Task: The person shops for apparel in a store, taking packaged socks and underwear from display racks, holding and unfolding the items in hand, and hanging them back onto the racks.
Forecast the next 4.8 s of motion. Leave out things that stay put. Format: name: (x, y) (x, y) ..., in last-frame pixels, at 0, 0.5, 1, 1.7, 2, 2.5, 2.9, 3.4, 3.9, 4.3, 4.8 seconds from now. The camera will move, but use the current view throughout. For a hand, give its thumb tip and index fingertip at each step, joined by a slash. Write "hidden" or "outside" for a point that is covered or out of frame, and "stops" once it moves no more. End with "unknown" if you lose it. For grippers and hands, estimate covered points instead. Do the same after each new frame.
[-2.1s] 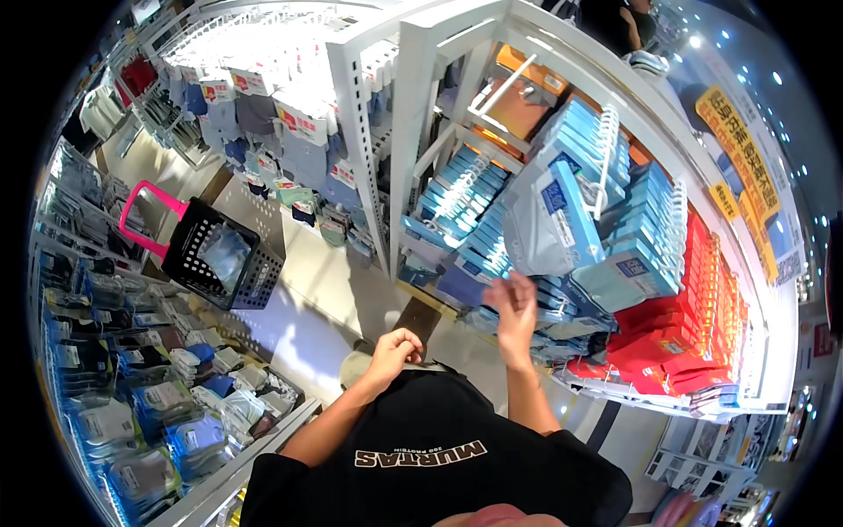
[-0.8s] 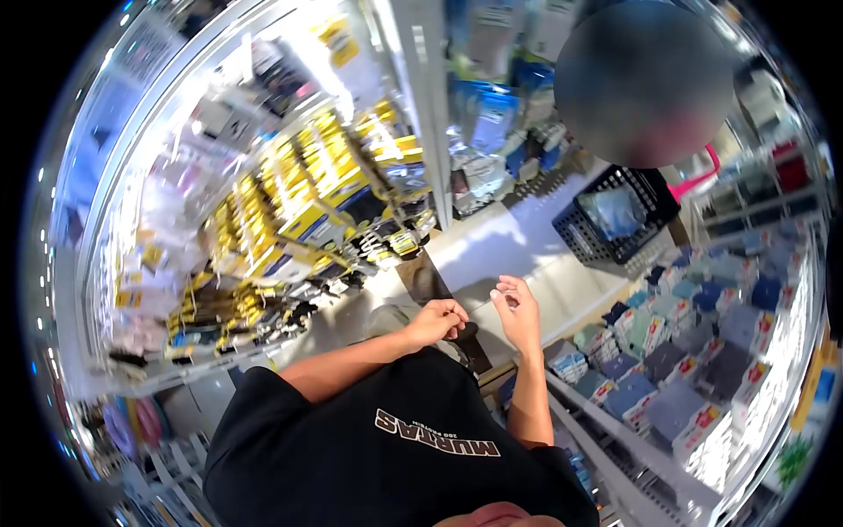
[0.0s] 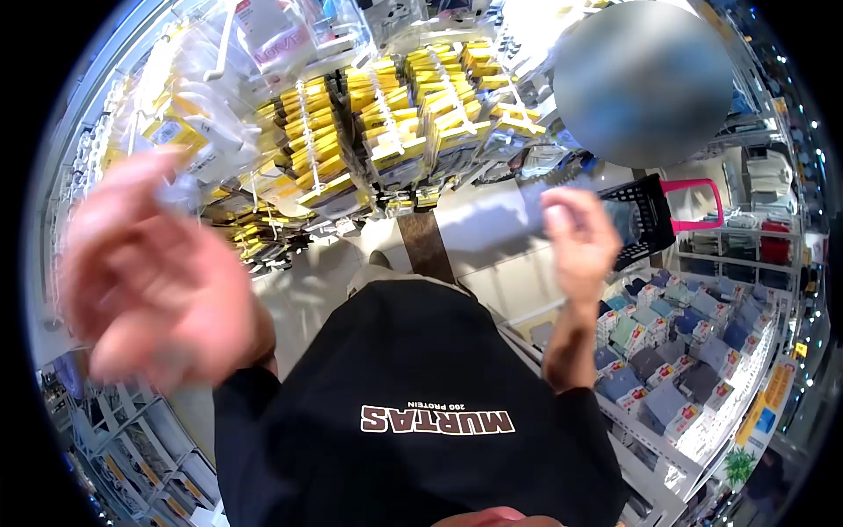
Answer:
white socks pack with yellow label: (184, 132) (184, 132) (184, 132) (184, 132) (184, 132) (184, 132) (184, 132) (184, 132) (184, 132) (172, 171) (169, 194)
right hand: (551, 209)/(554, 195) outside/(730, 522) outside unknown

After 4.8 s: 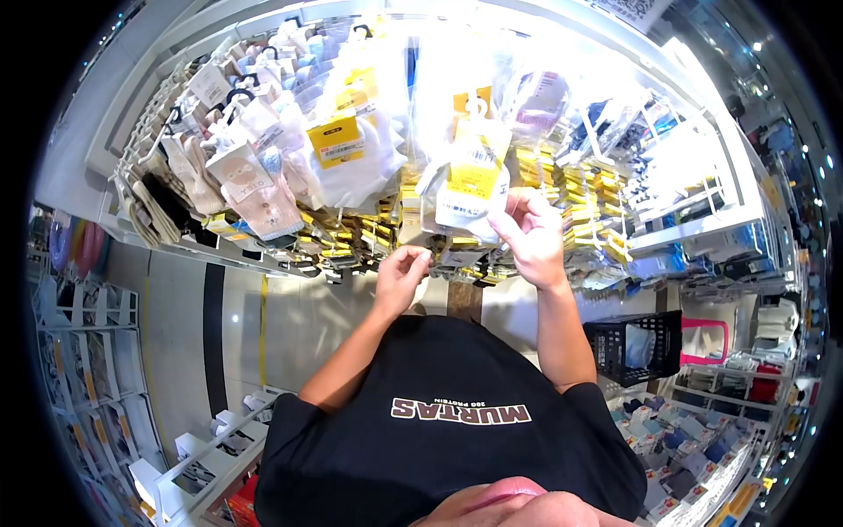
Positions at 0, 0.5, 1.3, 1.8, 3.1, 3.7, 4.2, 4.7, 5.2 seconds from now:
white socks pack with yellow label: (470, 184) (489, 208) (467, 147) stops
white socks pack with pink lettering: (539, 101) (539, 101) (539, 101) (545, 102) (591, 245) (529, 301) (530, 268) (586, 170) (554, 127)
left hand: (426, 255)/(429, 256) (435, 252)/(451, 240) (435, 237)/(418, 206) (456, 269)/(458, 263) (481, 279)/(485, 273) (521, 302)/(518, 273) (500, 279)/(502, 272) (487, 282)/(489, 276) (479, 287)/(480, 284)
right hand: (492, 217)/(493, 201) (522, 246)/(524, 231) (483, 172)/(488, 158) (541, 127)/(574, 114) (596, 264)/(598, 234) (532, 289)/(491, 281) (549, 275)/(538, 269) (599, 181)/(598, 166) (576, 151)/(582, 137)

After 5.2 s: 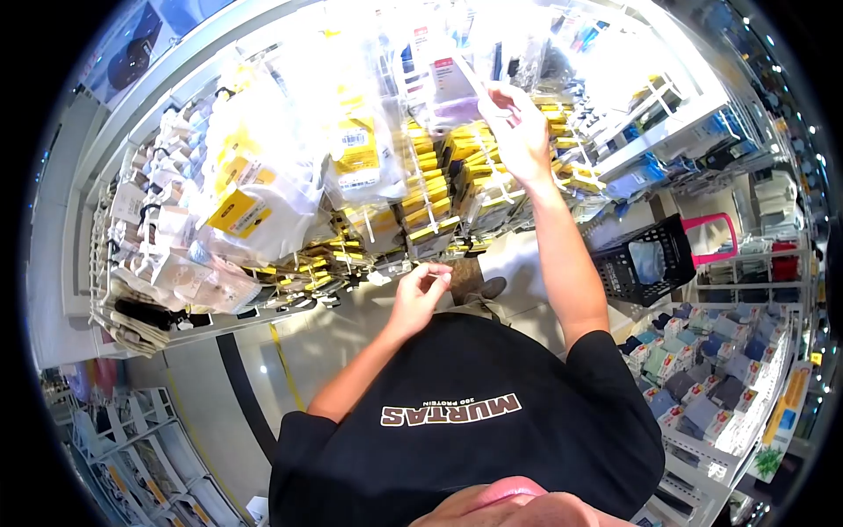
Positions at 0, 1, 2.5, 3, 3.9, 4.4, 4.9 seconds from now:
white socks pack with black patches: (507, 55) (531, 63) (613, 215) (577, 246) (565, 249) (587, 154) (524, 67)
left hand: (447, 277)/(448, 272) (508, 275)/(505, 273) (534, 251)/(530, 239) (568, 255)/(561, 249) (532, 249)/(532, 242) (533, 257)/(523, 247) (520, 273)/(514, 265)
right hand: (486, 105)/(488, 87) (520, 99)/(524, 86) (604, 225)/(589, 206) (561, 257)/(544, 253) (559, 267)/(546, 260) (582, 175)/(579, 167) (529, 84)/(530, 75)

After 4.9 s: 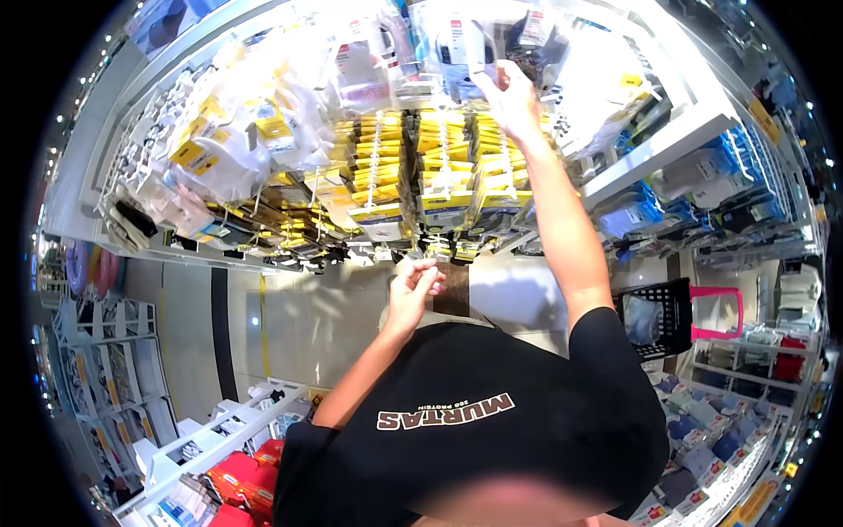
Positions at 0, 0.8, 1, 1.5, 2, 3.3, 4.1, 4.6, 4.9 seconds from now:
white ankle socks pack with yellow label: (616, 95) (616, 95) (621, 113) (648, 153) (616, 213) (543, 266) (532, 280) (529, 283) (528, 275)
left hand: (433, 270)/(435, 262) (477, 279)/(479, 276) (470, 278)/(473, 276) (473, 279)/(474, 277) (479, 276)/(481, 272) (496, 289)/(495, 287) (499, 293)/(502, 281) (504, 290)/(505, 285) (502, 285)/(504, 278)
right hand: (471, 75)/(483, 68) (580, 137)/(631, 128) (581, 131)/(622, 124) (635, 176)/(635, 163) (602, 232)/(602, 218) (556, 252)/(569, 224) (547, 254)/(560, 241) (544, 255)/(557, 243) (545, 253)/(557, 229)

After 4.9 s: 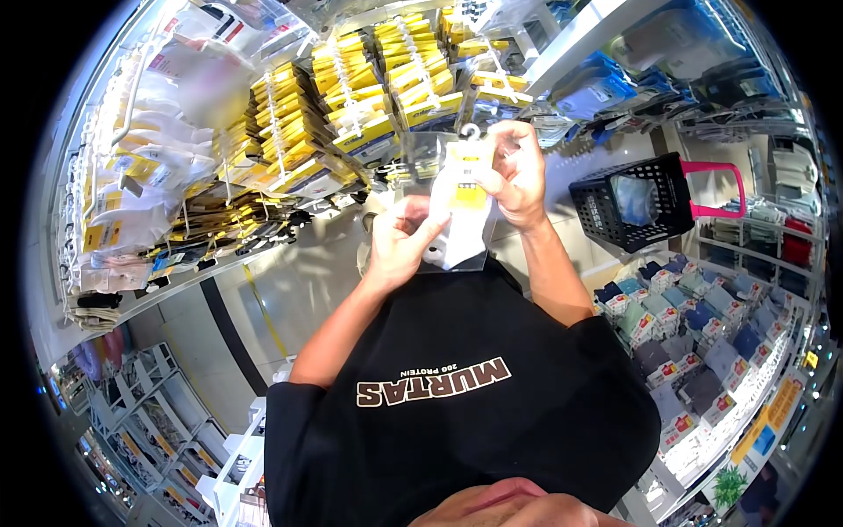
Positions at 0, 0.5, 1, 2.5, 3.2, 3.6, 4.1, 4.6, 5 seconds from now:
white ankle socks pack with yellow label: (462, 204) (445, 170) (506, 149) outside outside outside hidden hidden hidden
light gray underwear with card hanger: (673, 403) (673, 403) (673, 403) (673, 403) (673, 403) (673, 403) (673, 403) (697, 423) (690, 415)
left hand: (443, 218)/(444, 207) (441, 212)/(439, 178) (455, 226)/(458, 213) (466, 202)/(471, 202) (538, 235)/(535, 236) (628, 290)/(622, 289) (657, 362)/(654, 361) (683, 397)/(684, 398) (687, 390)/(680, 394)
right hand: (480, 169)/(490, 133) (467, 157)/(456, 147) (489, 138)/(468, 141) (464, 245)/(476, 233) (523, 257)/(534, 245) (645, 295)/(646, 290) (669, 416)/(670, 418) (671, 423)/(662, 437) (679, 429)/(666, 437)

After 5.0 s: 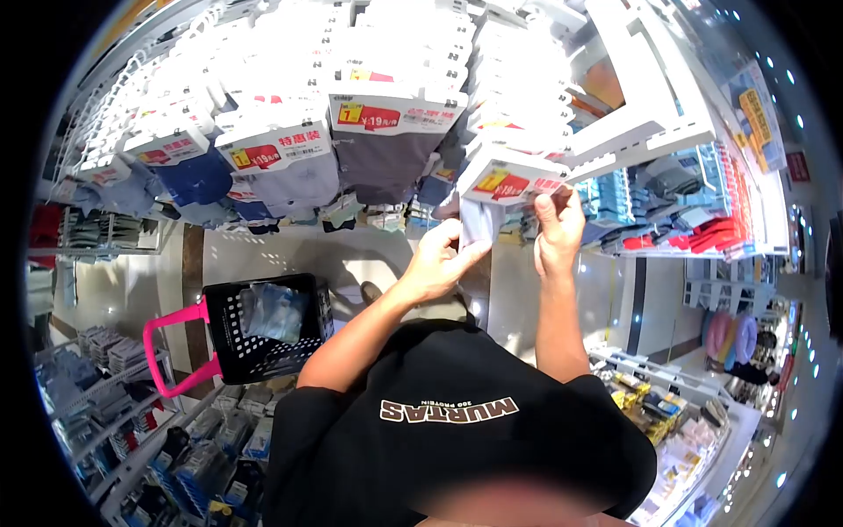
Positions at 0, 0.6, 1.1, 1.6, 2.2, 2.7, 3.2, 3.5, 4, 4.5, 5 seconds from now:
light gray underwear with card hanger: (501, 195) (563, 210) (411, 269) (394, 292) (401, 283) (418, 289) (409, 271) (416, 277) (423, 275) (411, 276) (515, 197)
left hand: (486, 246)/(488, 234) (430, 269)/(433, 258) (403, 281)/(407, 264) (402, 296)/(390, 299) (397, 278)/(403, 279) (415, 285)/(416, 290) (414, 295)/(413, 275) (416, 300)/(404, 270) (420, 319)/(397, 263) (393, 287)/(400, 277) (392, 290)/(394, 284)
right hand: (541, 196)/(551, 184) (610, 223)/(604, 190) (439, 240)/(434, 226) (391, 266)/(377, 267) (386, 268)/(368, 274) (399, 275)/(378, 282) (401, 258)/(372, 261) (398, 268)/(375, 264) (406, 260)/(389, 261) (429, 243)/(417, 235) (562, 187)/(568, 163)

